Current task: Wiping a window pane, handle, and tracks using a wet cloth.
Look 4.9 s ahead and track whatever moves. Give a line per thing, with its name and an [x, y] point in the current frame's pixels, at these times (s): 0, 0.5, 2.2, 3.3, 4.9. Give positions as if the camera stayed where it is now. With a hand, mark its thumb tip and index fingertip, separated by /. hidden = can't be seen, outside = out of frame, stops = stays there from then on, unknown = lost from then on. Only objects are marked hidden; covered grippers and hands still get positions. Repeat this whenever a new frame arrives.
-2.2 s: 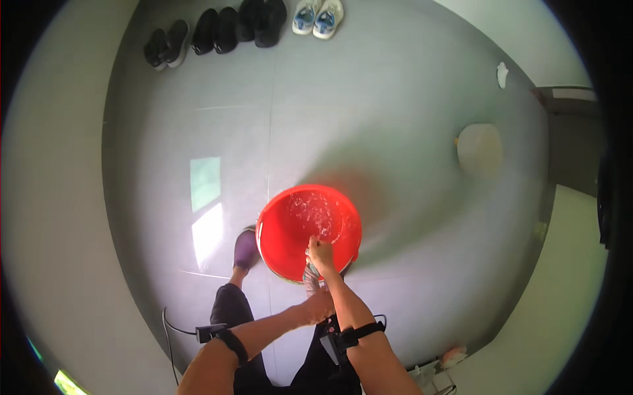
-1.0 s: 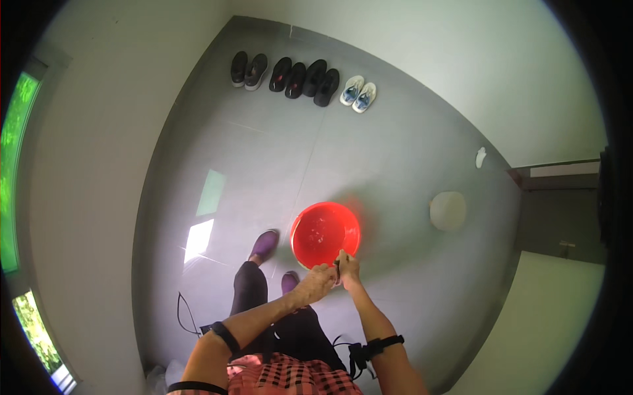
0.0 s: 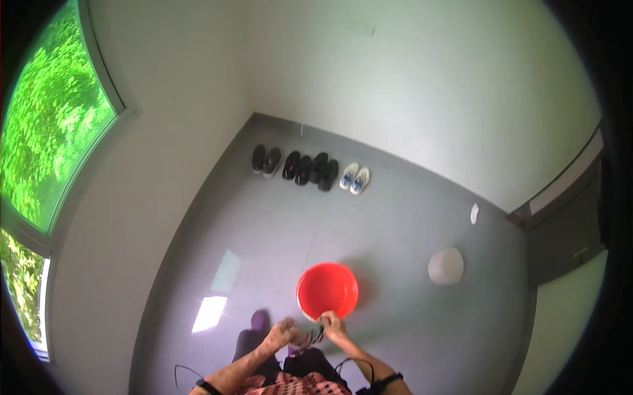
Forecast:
mauve cleaning cloth: [308, 337] [252, 327] [119, 296] [76, 299] [24, 269]
left hand: [292, 330]/[293, 326] [239, 315]/[245, 316] [118, 300]/[120, 294] [71, 305]/[74, 296] [24, 281]/[18, 269]
right hand: [321, 317]/[322, 316] [263, 337]/[253, 314] [117, 286]/[122, 282] [101, 286]/[106, 284] [195, 280]/[197, 281]

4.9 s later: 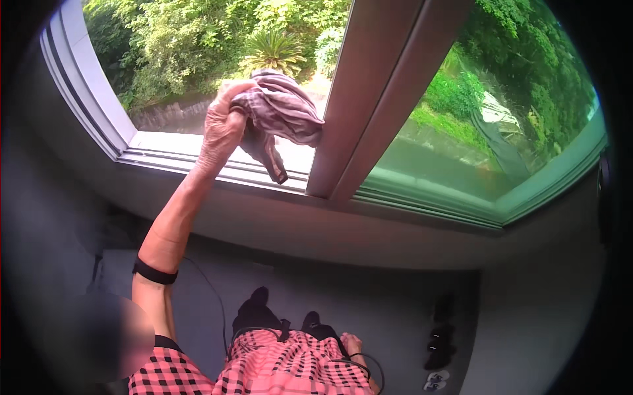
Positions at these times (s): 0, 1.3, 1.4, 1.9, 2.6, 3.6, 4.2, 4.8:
mauve cleaning cloth: [277, 117] [146, 160] [195, 168] [284, 177] [166, 153] [315, 325] [297, 326] [291, 318]
sliding glass window sash: [485, 114] [485, 114] [485, 114] [485, 114] [485, 114] [485, 114] [396, 64] [235, 65]
left hand: [250, 116]/[267, 95] [134, 161]/[143, 154] [175, 168]/[187, 160] [282, 186]/[298, 177] [143, 166]/[150, 159] [352, 142]/[363, 124] [245, 112]/[255, 101] [113, 139]/[114, 129]
right hand: [344, 333]/[343, 334] [312, 341]/[309, 342] [307, 341]/[303, 342] [314, 342]/[310, 342] [286, 303]/[287, 303] [322, 317]/[311, 303] [310, 323]/[299, 312] [310, 315]/[291, 306]

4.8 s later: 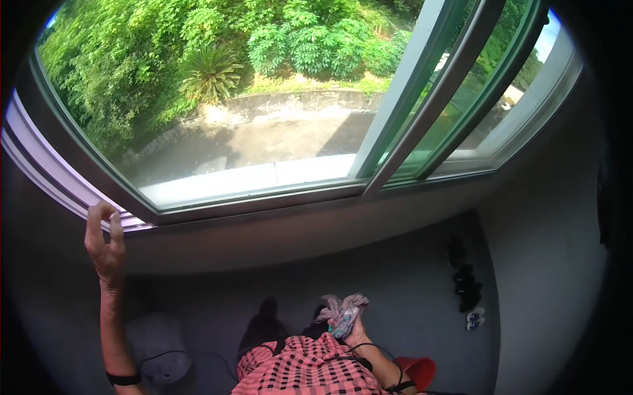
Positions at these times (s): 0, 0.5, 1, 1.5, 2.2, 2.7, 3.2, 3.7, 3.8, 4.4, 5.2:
mauve cleaning cloth: [341, 313] [343, 314] [336, 301] [328, 264] [255, 209] [157, 196] [397, 141] [124, 164] [111, 177] [413, 30] [71, 98]
sliding glass window sash: [262, 94] [246, 94] [236, 98] [232, 48] stops
left hand: [115, 210]/[112, 199] [99, 205]/[101, 197] [108, 225]/[107, 214] [328, 283]/[311, 243] [232, 235]/[226, 216] [154, 229]/[146, 208] [362, 164]/[371, 136] [121, 206]/[108, 192] [102, 216]/[97, 203] [363, 71]/[370, 23] [63, 149]/[54, 127]
right hand: [357, 303]/[337, 302] [356, 305]/[335, 304] [345, 294]/[326, 299] [340, 267]/[327, 269] [241, 222]/[239, 213] [164, 222]/[167, 217] [370, 151]/[376, 139] [122, 195]/[125, 192] [119, 214]/[113, 205] [378, 48]/[382, 40] [78, 139]/[75, 128]

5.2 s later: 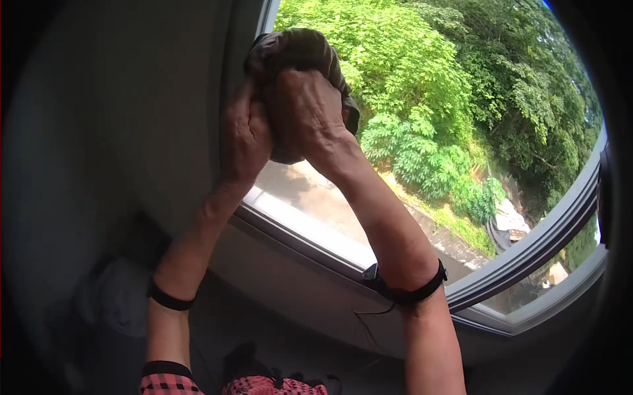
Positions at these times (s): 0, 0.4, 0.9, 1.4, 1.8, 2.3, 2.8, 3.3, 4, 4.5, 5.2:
mauve cleaning cloth: [299, 74] [256, 180] [309, 247] [421, 306] [322, 259] [227, 203] [250, 290] [260, 165] outside [382, 51] [396, 143]
left hand: [255, 103]/[259, 75] [235, 192]/[228, 172] [290, 258]/[292, 253] [402, 317]/[407, 304] [304, 268]/[309, 254] [206, 214]/[215, 207] [232, 277]/[241, 272] [270, 171]/[272, 168] outside [374, 31]/[399, 11] [395, 129]/[426, 126]
right hand: [275, 111]/[275, 99] [239, 195]/[240, 180] [301, 261]/[305, 267] [412, 309]/[415, 301] [315, 268]/[311, 258] [222, 222]/[224, 225] [295, 311]/[291, 295] [332, 363]/[333, 355] [329, 353]/[335, 345] [334, 353]/[340, 346] [336, 352]/[341, 346]

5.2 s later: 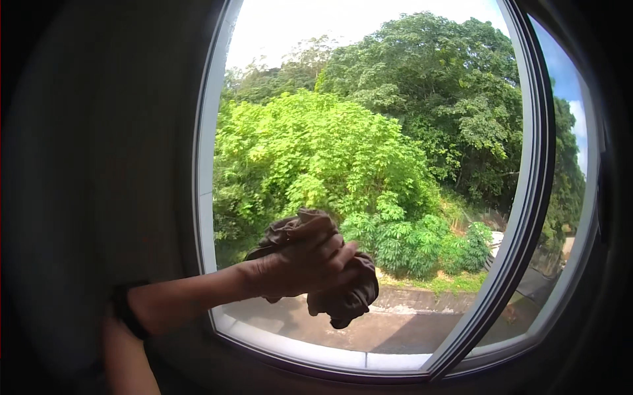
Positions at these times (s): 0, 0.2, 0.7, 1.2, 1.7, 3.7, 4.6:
mauve cleaning cloth: [324, 269] [314, 227] [266, 21] [433, 243] [435, 25] hidden [270, 358]
left hand: [322, 255]/[348, 244] [334, 214]/[355, 201] outside [438, 244]/[469, 246] outside unknown

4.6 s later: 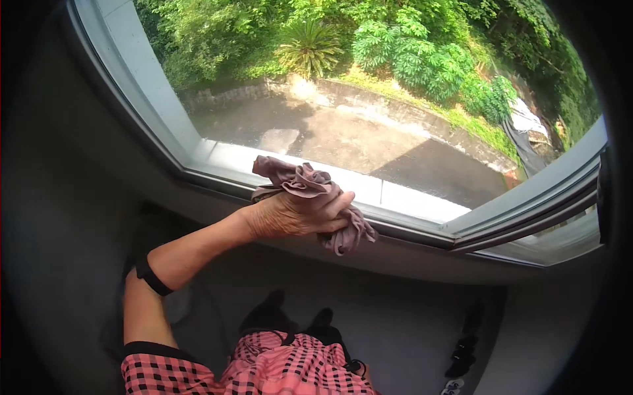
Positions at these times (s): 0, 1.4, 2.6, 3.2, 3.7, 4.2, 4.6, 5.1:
mauve cleaning cloth: [315, 201] [366, 262] [465, 258] [516, 270] [491, 267] [487, 267] [517, 272] [521, 275]
left hand: [319, 220]/[342, 215] [345, 263]/[363, 247] [384, 297]/[382, 295] [424, 322]/[420, 318] [414, 323]/[412, 318] [404, 318]/[401, 314] [431, 327]/[427, 322] [439, 326]/[434, 322]
right hand: [352, 360]/[348, 359] [368, 307]/[376, 291] [474, 256]/[466, 256] [529, 263]/[519, 272] [499, 259]/[490, 265] [492, 262]/[487, 261] [522, 269]/[526, 265] [527, 270]/[534, 258]

